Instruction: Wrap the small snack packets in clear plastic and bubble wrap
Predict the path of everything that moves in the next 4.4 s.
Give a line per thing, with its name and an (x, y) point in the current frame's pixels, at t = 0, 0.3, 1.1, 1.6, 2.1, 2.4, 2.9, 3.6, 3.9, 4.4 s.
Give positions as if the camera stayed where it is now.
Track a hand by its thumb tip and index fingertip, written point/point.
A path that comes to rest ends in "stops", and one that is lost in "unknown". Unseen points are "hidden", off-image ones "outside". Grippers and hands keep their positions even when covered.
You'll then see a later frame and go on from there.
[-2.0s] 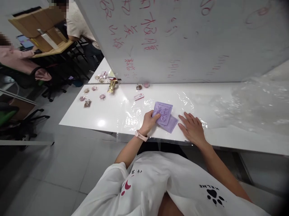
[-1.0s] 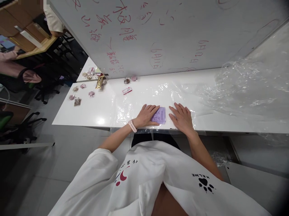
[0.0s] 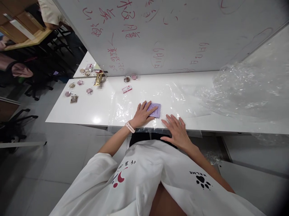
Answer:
purple snack packets: (154, 110) (154, 111) (154, 113) (151, 113) (150, 115) (147, 115) (144, 116) (143, 116) (146, 115) (148, 115)
left hand: (156, 118)/(157, 107) (155, 114)/(157, 107) (154, 120)/(155, 108) (151, 120)/(153, 109) (148, 116)/(153, 109) (138, 124)/(140, 116) (113, 121)/(114, 125) (151, 124)/(149, 113) (153, 123)/(151, 111) (153, 121)/(153, 111)
right hand: (163, 131)/(162, 119) (165, 125)/(159, 125) (194, 130)/(187, 131) (162, 129)/(159, 128) (152, 112)/(154, 114) (152, 113)/(155, 116) (151, 113)/(153, 117) (150, 113)/(151, 116) (168, 117)/(173, 119) (186, 123)/(187, 126)

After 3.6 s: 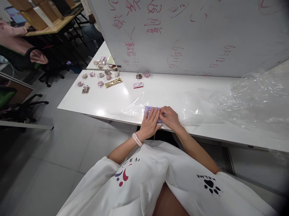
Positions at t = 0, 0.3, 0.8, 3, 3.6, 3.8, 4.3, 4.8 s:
purple snack packets: (153, 115) (155, 114) (157, 114) (155, 115) (158, 118) (157, 124) (154, 115) (158, 119)
clear plastic wrapping sheet: (158, 108) (158, 108) (161, 107) (157, 106) (157, 107) (156, 110) (154, 110) (154, 115)
left hand: (160, 124)/(160, 112) (162, 124)/(161, 111) (162, 121)/(163, 111) (167, 127)/(168, 113) (160, 119)/(163, 113) (158, 131)/(158, 118) (150, 111)/(147, 110) (152, 122)/(157, 116)
right hand: (160, 112)/(160, 116) (178, 119)/(183, 122) (198, 128)/(197, 131) unknown

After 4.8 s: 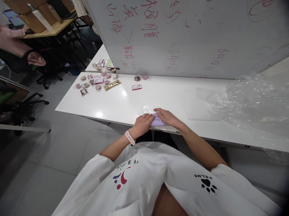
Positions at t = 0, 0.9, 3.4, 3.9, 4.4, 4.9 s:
purple snack packets: (156, 120) (157, 110) (277, 86) (271, 81) (266, 77) (266, 77)
clear plastic wrapping sheet: (153, 116) (156, 109) (277, 85) (272, 79) (266, 74) (266, 74)
small flat clear plastic bag: (202, 106) (202, 106) (202, 106) (202, 106) (205, 105) (165, 112)
left hand: (151, 123)/(155, 117) (157, 107)/(160, 109) (156, 116)/(161, 108) (156, 116)/(161, 108) (157, 115)/(160, 110) (162, 122)/(164, 112)
right hand: (158, 112)/(154, 111) (159, 112)/(158, 111) (275, 91)/(281, 90) unknown

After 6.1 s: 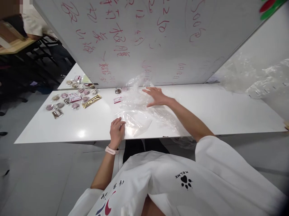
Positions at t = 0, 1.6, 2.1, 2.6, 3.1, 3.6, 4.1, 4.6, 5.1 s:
crinkled clear plastic film: (149, 105) (129, 125) (128, 126) (89, 130) (133, 126) (136, 122) (131, 129) (159, 108) (149, 118)
left hand: (124, 124)/(126, 123) (100, 130)/(105, 127) (105, 105)/(108, 94) (60, 89)/(65, 63) (120, 124)/(121, 110) (103, 126)/(103, 118) (106, 128)/(101, 114) (136, 143)/(128, 127) (118, 129)/(124, 129)
right hand: (147, 105)/(144, 89) (135, 107)/(133, 103) (152, 118)/(146, 121) (154, 144)/(154, 145) (154, 131)/(160, 130) (164, 115)/(162, 114) (155, 133)/(141, 136) (179, 65)/(179, 65) (157, 130)/(155, 123)

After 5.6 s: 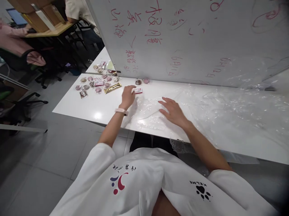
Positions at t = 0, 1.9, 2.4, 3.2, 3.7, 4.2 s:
pink and white snack packet: (138, 91) (100, 78) (163, 113) (166, 116) (155, 114) (152, 115)
pink and white snack packet: (99, 82) (100, 79) (161, 111) (156, 115) (154, 116) (152, 117)
left hand: (132, 92)/(135, 89) (102, 73)/(96, 76) (158, 117)/(161, 111) (128, 121)/(120, 113) (126, 122)/(120, 113) (128, 115)/(123, 107)
right hand: (162, 110)/(160, 104) (156, 114)/(153, 107) (171, 104)/(171, 99) (190, 126)/(185, 121) (157, 115)/(156, 112) (162, 125)/(161, 121)

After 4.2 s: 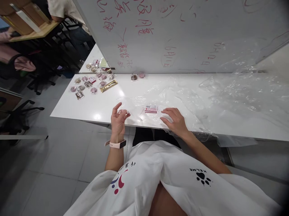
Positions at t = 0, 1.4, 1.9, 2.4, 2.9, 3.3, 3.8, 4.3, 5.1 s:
crinkled clear plastic film: (154, 105) (151, 102) (150, 102) (151, 103) (159, 102) (160, 108) (161, 107) (162, 106) (165, 103)
pink and white snack packet: (151, 109) (151, 116) (152, 116) (150, 116) (151, 116) (156, 119) (156, 117) (156, 118) (161, 111)
left hand: (127, 110)/(121, 103) (153, 121)/(157, 119) (149, 119)/(152, 121) (138, 111)/(134, 108) (146, 104)/(142, 98) (154, 130)/(157, 116) (155, 112)/(155, 117) (158, 112)/(158, 111) (162, 107)/(159, 106)
right hand: (162, 117)/(160, 113) (134, 109)/(134, 110) (141, 99)/(140, 103) (152, 121)/(151, 116) (155, 119)/(152, 117) (159, 120)/(154, 118) (158, 119)/(159, 111) (159, 121)/(156, 115) (161, 113)/(161, 106)

